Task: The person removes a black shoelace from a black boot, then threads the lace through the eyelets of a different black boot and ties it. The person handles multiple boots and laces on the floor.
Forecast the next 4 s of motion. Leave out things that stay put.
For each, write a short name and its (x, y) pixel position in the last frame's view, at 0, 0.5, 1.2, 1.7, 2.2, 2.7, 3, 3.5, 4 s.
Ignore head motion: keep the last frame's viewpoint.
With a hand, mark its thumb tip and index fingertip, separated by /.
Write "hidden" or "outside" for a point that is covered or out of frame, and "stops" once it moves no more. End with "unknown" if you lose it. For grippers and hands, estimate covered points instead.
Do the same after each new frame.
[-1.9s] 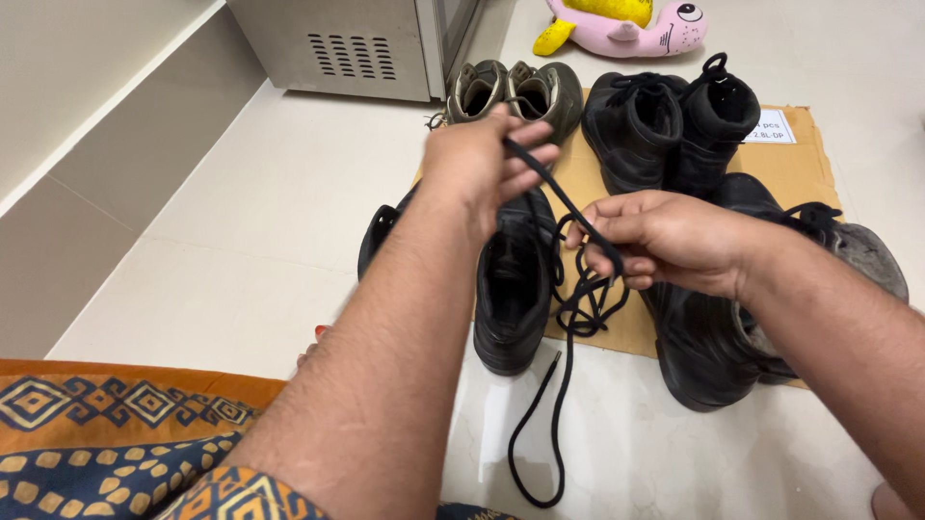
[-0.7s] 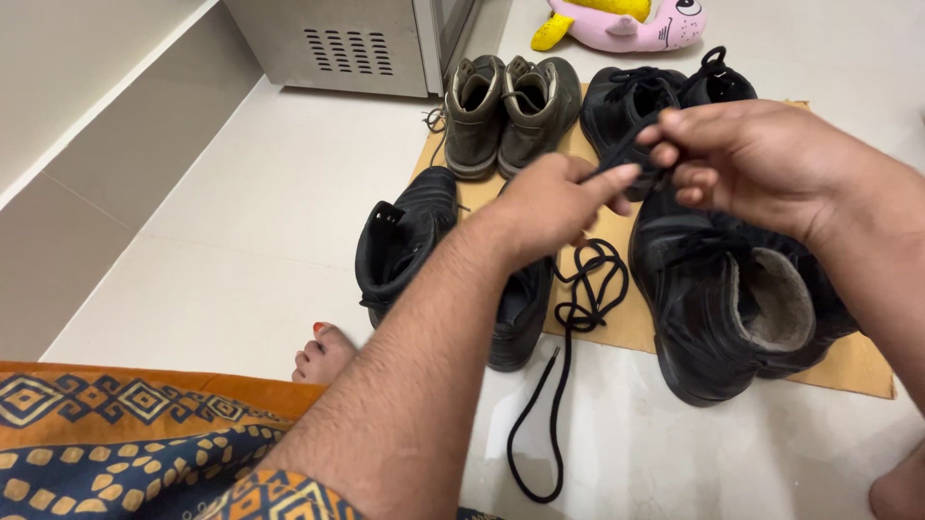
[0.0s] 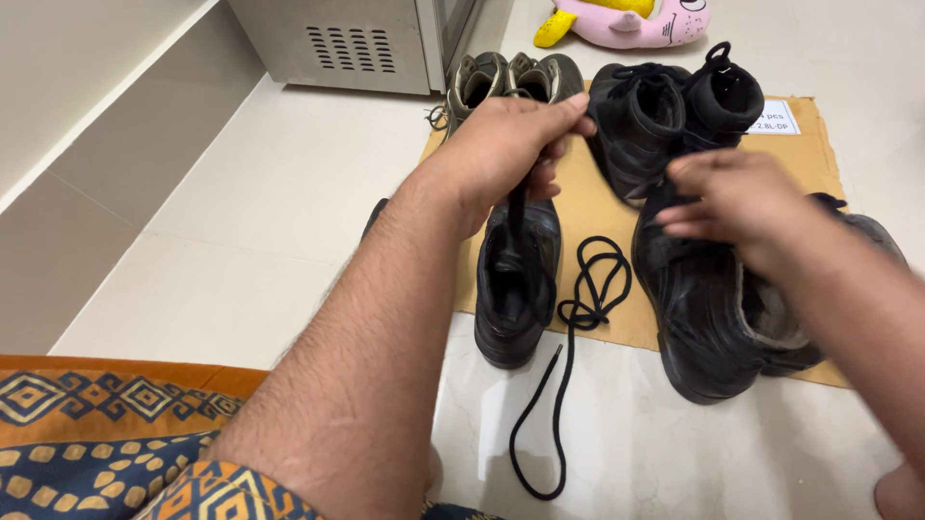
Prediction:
black shoelace: (517, 209) (556, 220) (561, 239) (561, 247) (566, 237) (608, 233) (620, 217) (601, 242) (609, 274)
black shoelace: (571, 339) (567, 354) (559, 424) (560, 443) (558, 482) stops
left hand: (583, 101)/(589, 140) (585, 104)/(599, 126) (607, 120)/(609, 145) (608, 121)/(604, 157) (642, 130)/(650, 180) (615, 249)/(599, 235) (620, 125)/(594, 181) (536, 110)/(562, 141) (547, 296)/(539, 316)
right hand: (685, 164)/(679, 169) (579, 398)/(555, 343) (574, 376)/(563, 333) (602, 445)/(584, 429) (608, 241)/(579, 254) (729, 107)/(706, 121) (665, 110)/(642, 140) (617, 274)/(641, 283) (660, 244)/(672, 235)

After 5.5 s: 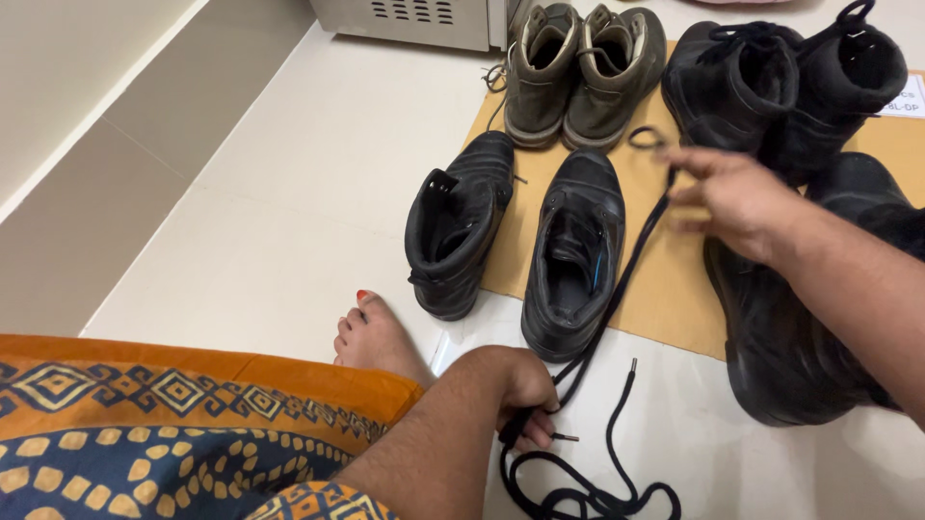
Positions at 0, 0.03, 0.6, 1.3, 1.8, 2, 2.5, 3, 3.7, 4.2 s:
black shoelace: (624, 277) (621, 279) (632, 311) (631, 369) (689, 369) stops
black shoelace: (596, 491) (596, 491) (596, 491) (600, 503) (604, 504) (606, 493) (590, 439) (597, 420) (590, 411) (594, 411)
left hand: (550, 405)/(549, 429) (552, 406)/(549, 428) (537, 405)/(524, 395) (481, 350)/(466, 330) (556, 416)/(538, 395) (560, 422)/(537, 411) (679, 295)/(649, 312) (664, 264)/(639, 279) (652, 235)/(622, 250) (660, 233)/(641, 242)
right hand: (679, 193)/(659, 168) (675, 204)/(655, 182) (630, 358)/(658, 362) (615, 392)/(614, 390) (600, 388)/(610, 388) (626, 342)/(632, 356) (692, 163)/(666, 180) (726, 177)/(701, 187) (760, 173)/(777, 169) (651, 207)/(645, 233)

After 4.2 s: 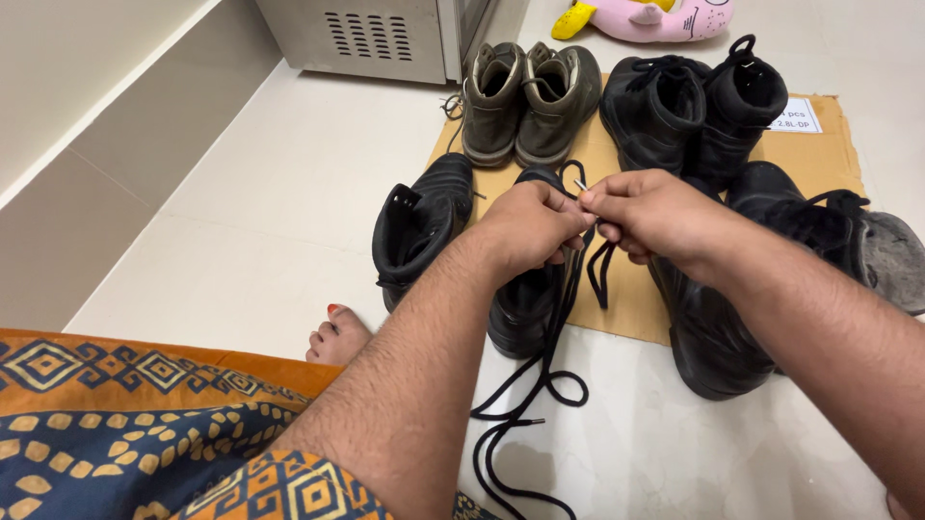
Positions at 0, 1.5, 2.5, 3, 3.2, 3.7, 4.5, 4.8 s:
black shoelace: (546, 378) (550, 323) (614, 252) (610, 264) stops
left hand: (591, 216)/(578, 227) (576, 194)/(574, 203) (591, 209)/(593, 206) (597, 201)/(599, 203) (593, 194)/(595, 199) (596, 203)/(599, 201) (602, 198)/(603, 201) (586, 209)/(584, 234)
right hand: (583, 196)/(581, 219) (703, 161)/(688, 178) (674, 155)/(659, 170) (649, 167)/(629, 180) (705, 150)/(691, 168) (625, 180)/(607, 197) (627, 167)/(610, 187) (702, 129)/(680, 144)

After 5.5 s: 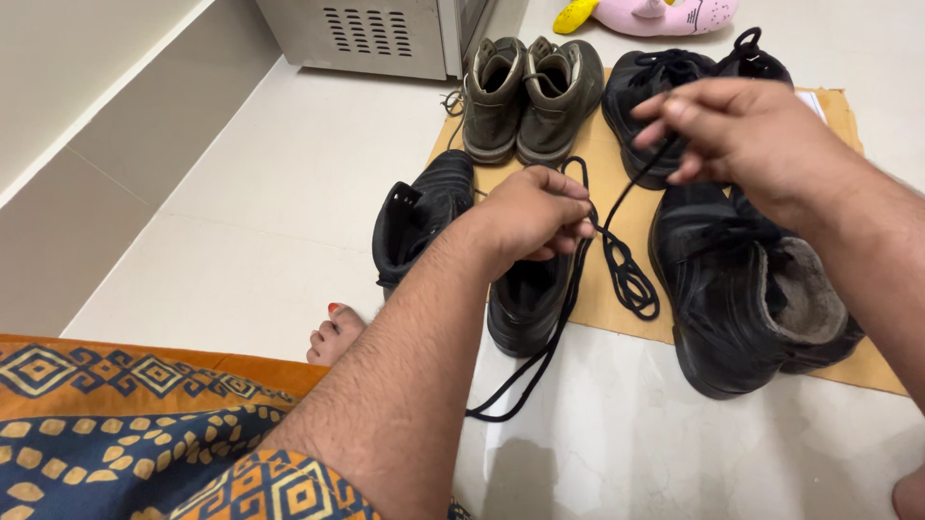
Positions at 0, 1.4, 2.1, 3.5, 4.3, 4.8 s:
black shoelace: (622, 263) (628, 251) (619, 211) (512, 229) (461, 224) (442, 260)
left hand: (585, 204)/(587, 205) (479, 154)/(477, 157) (523, 155)/(543, 168) (484, 269)/(468, 307) (391, 356)/(371, 378) (377, 356)/(362, 376)
right hand: (671, 112)/(648, 117) (620, 195)/(615, 214) (622, 218)/(628, 222) (566, 192)/(575, 182) (494, 110)/(491, 101) (493, 112)/(492, 118)

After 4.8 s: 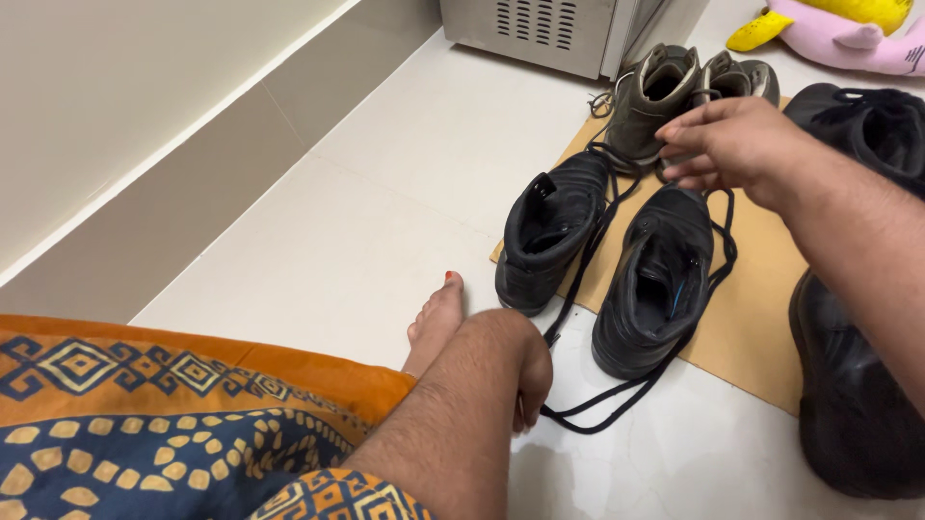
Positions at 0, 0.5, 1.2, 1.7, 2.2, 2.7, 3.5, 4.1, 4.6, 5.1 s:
black boot with grey fleece lining: (856, 383) (856, 383) (856, 383) (856, 383) (885, 380) (856, 376) (811, 407) (753, 454) (772, 459) (780, 463)
left hand: (492, 355)/(471, 370) (495, 366)/(477, 379) (567, 384)/(553, 393) (779, 344)/(770, 359) outside/(911, 376) (923, 370)/(899, 378) (888, 334)/(843, 342) (849, 371)/(852, 365) (795, 295)/(818, 288) (795, 299)/(800, 302)
right hand: (672, 132)/(666, 138) (650, 158)/(640, 170) (697, 161)/(689, 177) (849, 192)/(832, 204) outside outside outside (913, 419)/(898, 378) (832, 397)/(830, 408) (863, 372)/(858, 375)

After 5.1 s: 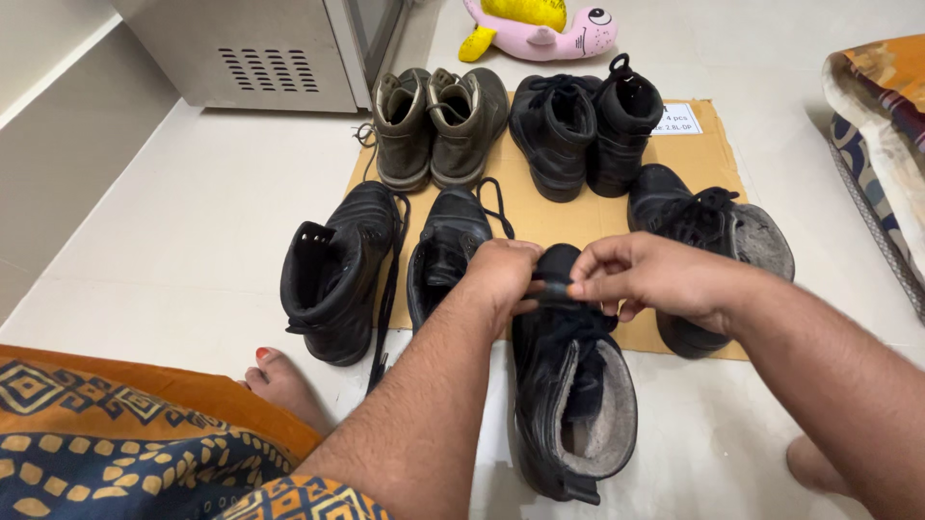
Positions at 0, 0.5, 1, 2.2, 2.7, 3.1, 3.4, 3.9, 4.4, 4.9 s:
left hand: (534, 252)/(542, 252) (602, 304)/(607, 286) (550, 222)/(538, 230) (549, 277)/(532, 290) (573, 335)/(579, 334) (585, 348)/(576, 340) (580, 342)/(562, 343) (579, 320)/(574, 320) (574, 306)/(562, 310) (540, 229)/(538, 233)
right hand: (573, 292)/(577, 295) (634, 152)/(632, 161) (594, 263)/(594, 272) (599, 276)/(605, 287) (612, 317)/(617, 321) (593, 353)/(620, 342) (592, 347)/(620, 338) (594, 331)/(598, 335) (605, 304)/(609, 312) (650, 225)/(643, 236)

